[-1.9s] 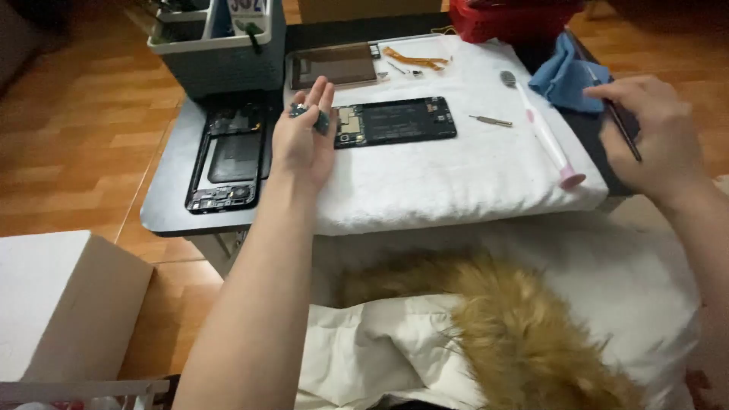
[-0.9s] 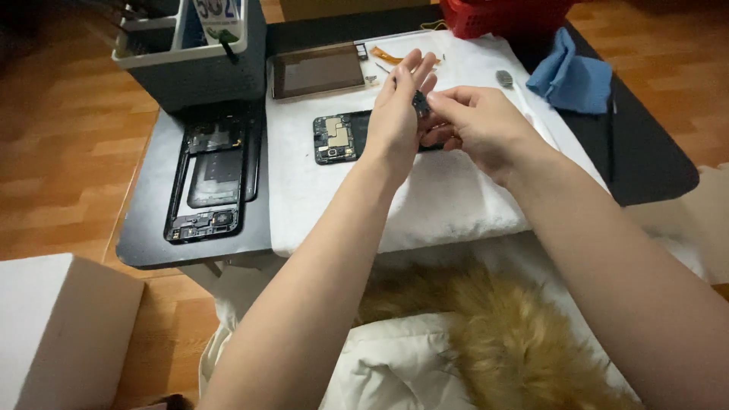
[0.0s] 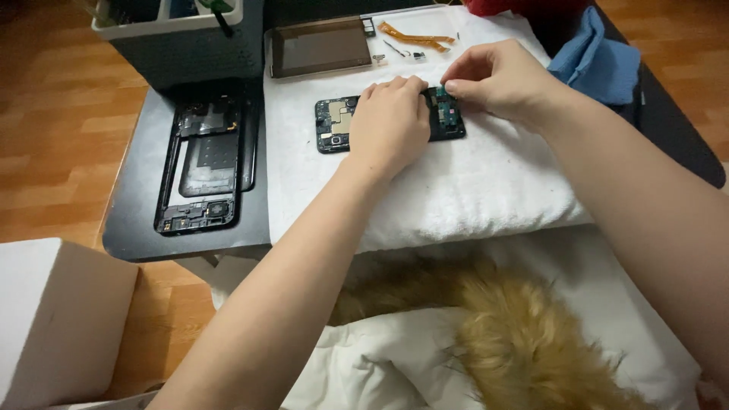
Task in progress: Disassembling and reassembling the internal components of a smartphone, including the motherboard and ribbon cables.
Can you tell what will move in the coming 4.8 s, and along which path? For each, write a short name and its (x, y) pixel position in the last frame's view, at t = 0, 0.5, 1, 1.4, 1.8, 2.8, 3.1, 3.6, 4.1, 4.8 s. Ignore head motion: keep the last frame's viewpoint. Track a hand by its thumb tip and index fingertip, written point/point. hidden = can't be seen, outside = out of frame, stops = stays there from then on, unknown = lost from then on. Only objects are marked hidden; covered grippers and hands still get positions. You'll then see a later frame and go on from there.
small green circuit board: (443, 97) (462, 79) (444, 89) (462, 82) (449, 100) (442, 103) (443, 106) (438, 105) (443, 105) (472, 104)
left hand: (418, 99)/(424, 88) (416, 99)/(422, 89) (418, 100)/(423, 88) (419, 102)/(423, 87) (422, 102)/(424, 87) (421, 106)/(424, 91) (420, 105)/(425, 91) (422, 104)/(428, 92) (428, 104)/(430, 104) (487, 134)/(454, 94)
right hand: (448, 88)/(445, 86) (468, 58)/(467, 57) (462, 99)/(453, 98) (483, 94)/(473, 82) (465, 93)/(455, 74) (455, 112)/(450, 106) (453, 118)/(450, 114) (449, 114)/(450, 120) (449, 110)/(444, 100) (477, 105)/(471, 83)

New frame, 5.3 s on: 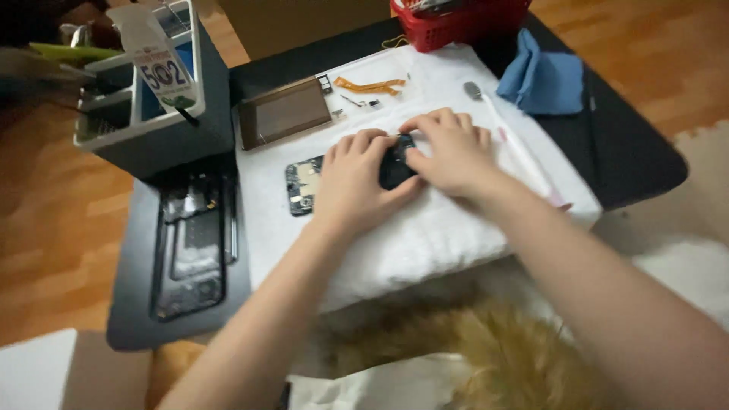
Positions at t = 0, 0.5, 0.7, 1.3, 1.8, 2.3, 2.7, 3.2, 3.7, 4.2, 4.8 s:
left hand: (419, 186)/(394, 146) (390, 173)/(389, 135) (398, 170)/(397, 139) (400, 160)/(397, 135) (395, 164)/(398, 147) (392, 167)/(396, 147) (396, 172)/(397, 144) (400, 160)/(392, 125) (410, 154)/(389, 125) (379, 129)/(346, 81) (406, 135)/(349, 102)
right hand: (407, 153)/(405, 133) (397, 148)/(399, 131) (408, 151)/(406, 134) (405, 148)/(405, 129) (417, 156)/(413, 157) (416, 154)/(417, 150) (418, 156)/(415, 158) (419, 155)/(412, 143) (404, 157)/(402, 127) (397, 157)/(405, 127) (391, 158)/(400, 127)

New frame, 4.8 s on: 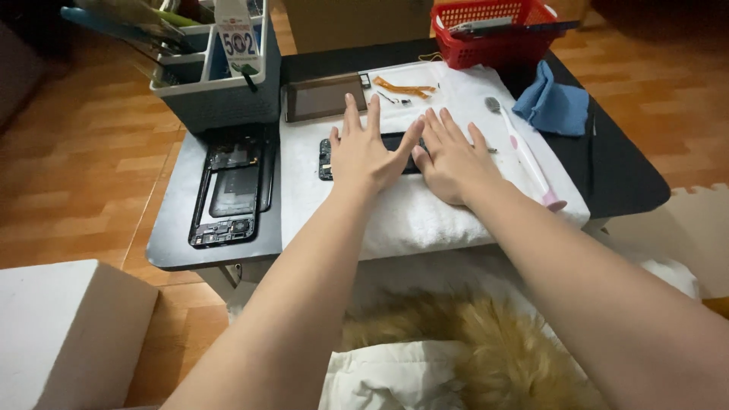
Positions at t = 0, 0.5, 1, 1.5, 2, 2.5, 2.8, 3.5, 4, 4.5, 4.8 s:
left hand: (425, 123)/(376, 97) (400, 96)/(363, 94) (386, 124)/(370, 108) (387, 127)/(373, 107) (386, 134)/(371, 105) (380, 132)/(374, 117) (374, 125)/(372, 133) (389, 141)/(380, 128) (386, 142)/(383, 133) (355, 113)/(367, 97) (364, 111)/(368, 96)
right hand: (412, 145)/(421, 121) (406, 145)/(416, 123) (409, 145)/(419, 121) (406, 146)/(415, 127) (413, 148)/(421, 110) (417, 141)/(423, 110) (420, 138)/(428, 121) (423, 141)/(435, 129) (423, 143)/(438, 134) (437, 130)/(446, 143) (451, 120)/(459, 148)

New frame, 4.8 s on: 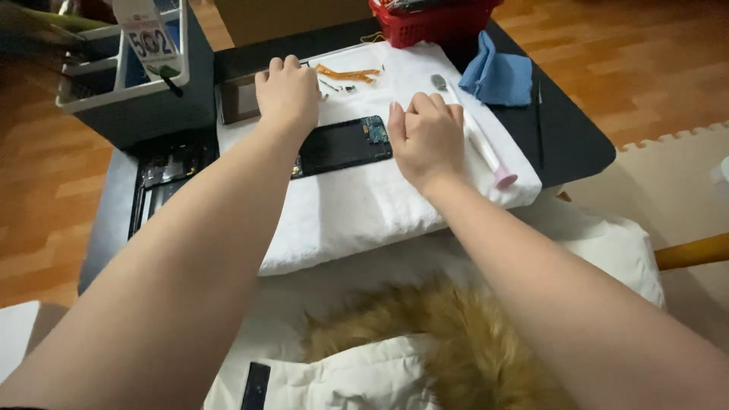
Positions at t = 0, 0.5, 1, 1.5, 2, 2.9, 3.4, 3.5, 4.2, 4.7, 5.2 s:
tiny silver metal bracket: (322, 95) (336, 105) (351, 117) (368, 130) (370, 138) hidden hidden hidden hidden hidden hidden
left hand: (310, 104)/(312, 87) (330, 93)/(319, 76) (327, 76)/(324, 80) (369, 124)/(363, 126) (365, 134)/(363, 136) (360, 142)/(351, 131) (361, 137)/(355, 131) (363, 137)/(354, 132) (365, 130)/(363, 142) (384, 161)/(366, 148) (372, 157)/(364, 154)
right hand: (394, 106)/(408, 134) (396, 118)/(403, 133) (399, 118)/(406, 130) (406, 125)/(402, 125) (406, 126)/(400, 126) (401, 127)/(395, 132) (393, 134)/(385, 138) (391, 136)/(381, 141) (394, 132)/(385, 132) (428, 106)/(411, 107) (455, 104)/(446, 103)

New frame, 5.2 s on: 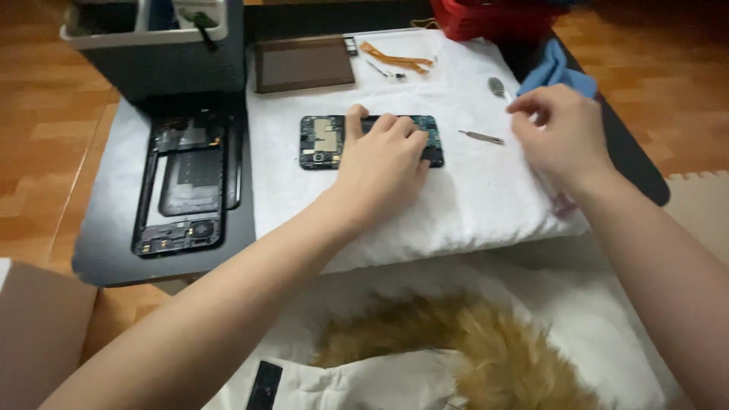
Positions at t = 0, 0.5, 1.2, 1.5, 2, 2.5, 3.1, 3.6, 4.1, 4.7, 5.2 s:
small metal screwdriver: (483, 137) (467, 99) (460, 95) (456, 99) (469, 101) (462, 117) (455, 124) (452, 122) (448, 125) (443, 123) (441, 120)
left hand: (424, 159)/(413, 154) (319, 70)/(337, 59) (334, 77)/(336, 76) (319, 76)/(330, 62) (362, 58)/(365, 66) (409, 135)/(412, 120) (426, 138)/(421, 118) (421, 139)/(417, 120) (421, 141)/(417, 126) (421, 134)/(411, 133) (416, 127)/(400, 128)
right hand: (521, 114)/(509, 112) (475, 109)/(480, 119) (457, 102)/(459, 99) (453, 105)/(453, 104) (460, 89)/(459, 102) (445, 112)/(436, 116) (471, 93)/(446, 119) (454, 91)/(439, 121) (456, 96)/(440, 118) (444, 95)/(435, 124) (455, 92)/(437, 114)

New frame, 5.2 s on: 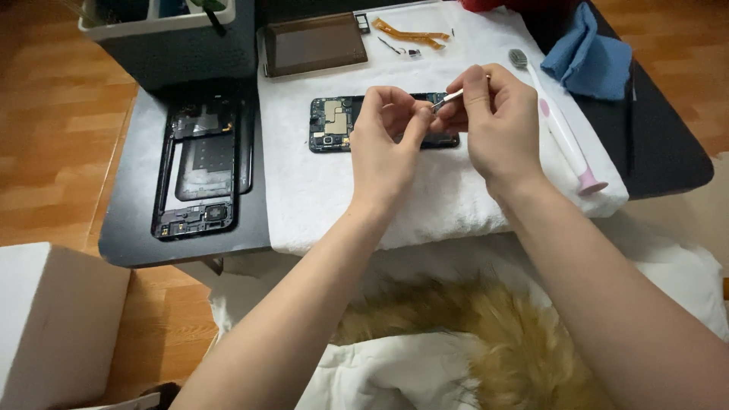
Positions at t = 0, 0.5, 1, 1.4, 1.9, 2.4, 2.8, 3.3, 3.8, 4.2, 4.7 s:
small metal screwdriver: (452, 97) (453, 100) (455, 99) (454, 100) (452, 94) (466, 93) (447, 101) stops
left hand: (428, 107)/(411, 108) (426, 110)/(408, 111) (428, 112)/(410, 114) (428, 114)/(409, 117) (426, 109)/(414, 111) (442, 111)/(430, 122) (432, 137)/(426, 114) (442, 147)/(434, 124) stops
right hand: (469, 67)/(450, 92) (471, 72)/(450, 97) (474, 67)/(451, 99) (472, 65)/(451, 99) (468, 57)/(450, 95) (485, 55)/(470, 90) (445, 66)/(449, 96) (436, 68)/(443, 98) (439, 64)/(447, 101) (447, 66)/(450, 100) (446, 66)/(448, 100)

